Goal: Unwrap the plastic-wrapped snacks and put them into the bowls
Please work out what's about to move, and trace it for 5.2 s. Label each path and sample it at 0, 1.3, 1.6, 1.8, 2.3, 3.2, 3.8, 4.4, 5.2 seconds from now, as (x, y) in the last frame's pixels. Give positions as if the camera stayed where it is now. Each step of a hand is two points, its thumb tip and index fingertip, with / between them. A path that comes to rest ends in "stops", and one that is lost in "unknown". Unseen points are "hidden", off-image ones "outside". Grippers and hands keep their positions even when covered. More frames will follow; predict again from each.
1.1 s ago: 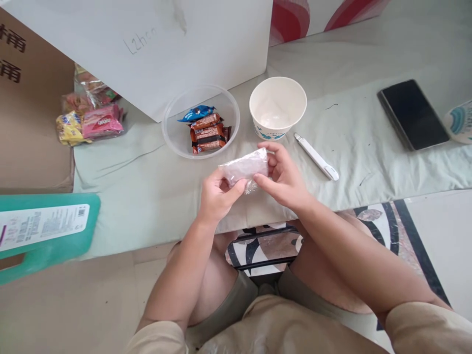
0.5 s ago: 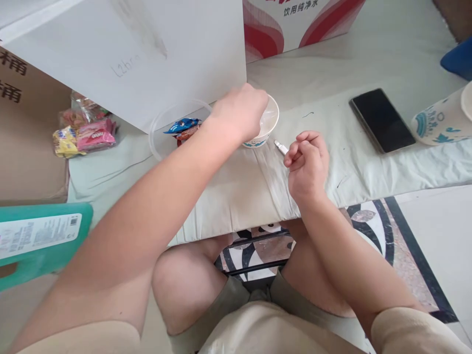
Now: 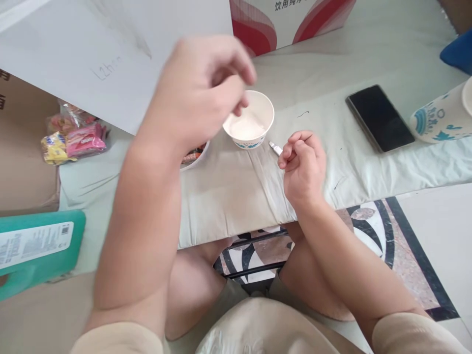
pink snack pack: (86, 141) (74, 155) (78, 160) (89, 164) (82, 179) (237, 184) (227, 174) (198, 175) (233, 201)
clear plastic wrap sheet: hidden hidden hidden hidden hidden (247, 180) (234, 171) (213, 165) (242, 190)
plastic-wrapped yellow snack pack: (55, 148) (55, 148) (66, 159) (77, 166) (84, 187) (106, 181) stops
white utility knife: (277, 149) (277, 149) (277, 149) (277, 149) (277, 149) (279, 158) (281, 166) (239, 192) (284, 162)
right hand: (293, 140)/(291, 144) (78, 159)/(71, 150) (78, 164)/(66, 155) (84, 171)/(81, 163) (63, 184)/(77, 181) (256, 171)/(248, 156) (283, 175)/(279, 174) (240, 198)/(247, 210) (282, 166)/(280, 155)

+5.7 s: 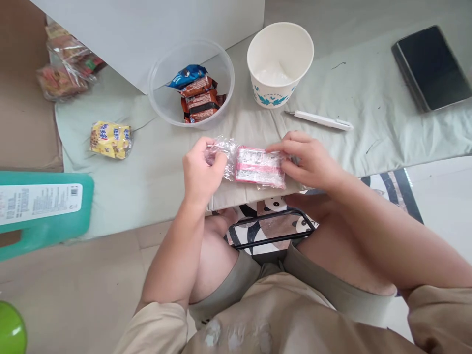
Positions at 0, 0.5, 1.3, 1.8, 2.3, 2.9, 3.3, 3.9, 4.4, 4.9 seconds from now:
pink snack pack: (260, 166) (252, 158) (252, 158) (252, 158) (252, 158) (249, 157) (271, 151) (186, 94) (190, 90) (190, 90)
clear plastic wrap sheet: (240, 162) (255, 154) (251, 169) (251, 178) (247, 174) (249, 183) (249, 183) (249, 183) (249, 183) (259, 169)
left hand: (221, 156)/(220, 151) (204, 163)/(200, 148) (213, 201)/(214, 205) (217, 174)/(211, 147) unknown
right hand: (280, 162)/(265, 155) (315, 129)/(307, 132) (306, 184)/(299, 195) (293, 171)/(282, 153) (280, 147)/(271, 136) (255, 170)/(240, 143) (268, 175)/(264, 137) (189, 104)/(167, 60) (261, 164)/(247, 155) (296, 131)/(295, 112)

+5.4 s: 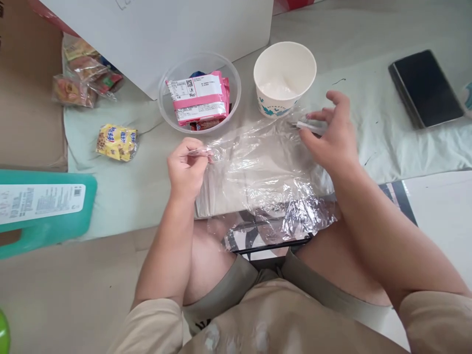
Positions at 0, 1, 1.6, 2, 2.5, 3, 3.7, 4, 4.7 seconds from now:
clear plastic wrap sheet: (264, 179) (245, 179) (248, 152) (244, 168) (250, 164) (240, 150) (252, 169) (246, 166) (241, 169)
left hand: (209, 156)/(201, 160) (202, 152)/(179, 135) (214, 175)/(183, 139) (193, 170)/(164, 162) (203, 164)/(196, 163) (186, 145)/(180, 154) (220, 176)/(195, 136) (192, 173)/(189, 160) (191, 203)/(193, 207)
right hand: (301, 132)/(320, 95) (290, 140)/(301, 139) (292, 152)/(314, 110) (294, 161)/(301, 150) (307, 160)/(304, 159) (286, 180)/(285, 183) (296, 220)/(299, 228) (288, 215)/(284, 215) (298, 177)/(301, 179)

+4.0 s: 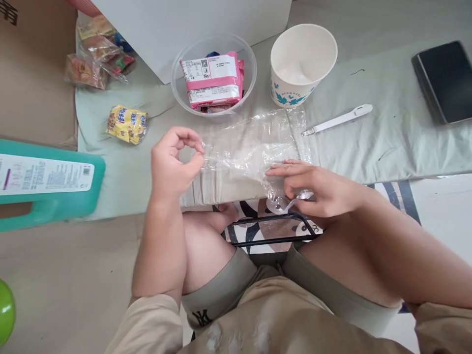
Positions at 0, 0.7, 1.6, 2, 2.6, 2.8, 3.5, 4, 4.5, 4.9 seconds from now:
clear plastic wrap sheet: (254, 155) (252, 158) (254, 164) (253, 165) (259, 166) (258, 168) (251, 159) (257, 173) (268, 179) (269, 161)
left hand: (200, 156)/(199, 142) (199, 185)/(200, 191) (203, 164)/(202, 174) (202, 157)/(206, 170) (202, 154)/(203, 160) (204, 155)/(197, 151) (267, 199)/(269, 186) (257, 191)/(265, 186) (256, 208)/(262, 193) (252, 191)/(255, 189)
right hand: (295, 204)/(292, 205) (311, 162)/(313, 166) (306, 160)/(306, 136) (310, 160)/(302, 141) (321, 161)/(307, 151) (319, 161)/(306, 160) (273, 191)/(267, 184) (326, 156)/(304, 152) (285, 197)/(285, 199) (280, 172)/(282, 181)

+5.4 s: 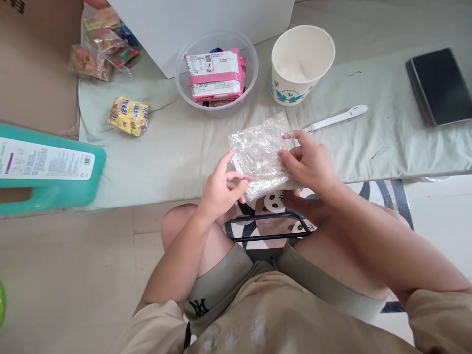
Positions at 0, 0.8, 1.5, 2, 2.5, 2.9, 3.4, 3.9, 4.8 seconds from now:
clear plastic wrap sheet: (262, 155) (264, 165) (277, 147) (287, 148) (274, 169) (278, 167) (267, 151) stops
left hand: (248, 180)/(235, 151) (245, 187)/(259, 181) (267, 154)/(265, 153) (254, 139)/(252, 141) (258, 161)/(257, 148) (274, 151)/(275, 150) (258, 168)/(254, 169) (253, 154)/(258, 140) (260, 153)/(260, 154)
right hand: (278, 153)/(279, 141) (291, 151)/(284, 140) (290, 149)/(287, 150) (300, 136)/(302, 139) (283, 155)/(282, 141) (286, 147)/(278, 150) (270, 164)/(269, 165) (270, 142)/(275, 123) (277, 144)/(272, 149)

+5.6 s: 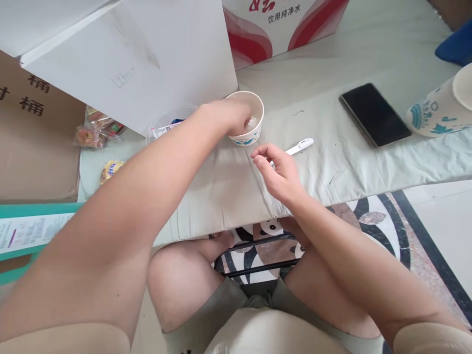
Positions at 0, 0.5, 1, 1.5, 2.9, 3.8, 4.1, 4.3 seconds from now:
plastic-wrapped yellow snack pack: (111, 171) (111, 171) (103, 178) (215, 187) (209, 175) (239, 193) (240, 191) (240, 188)
white utility knife: (294, 150) (294, 150) (294, 150) (284, 158) (263, 178) (272, 171) stops
right hand: (255, 158)/(254, 164) (248, 169)/(246, 173) (235, 175)/(233, 177) (295, 164)/(281, 148) (268, 175)/(269, 189) (246, 185)/(236, 185) (254, 182)/(251, 184) (271, 175)/(263, 184)

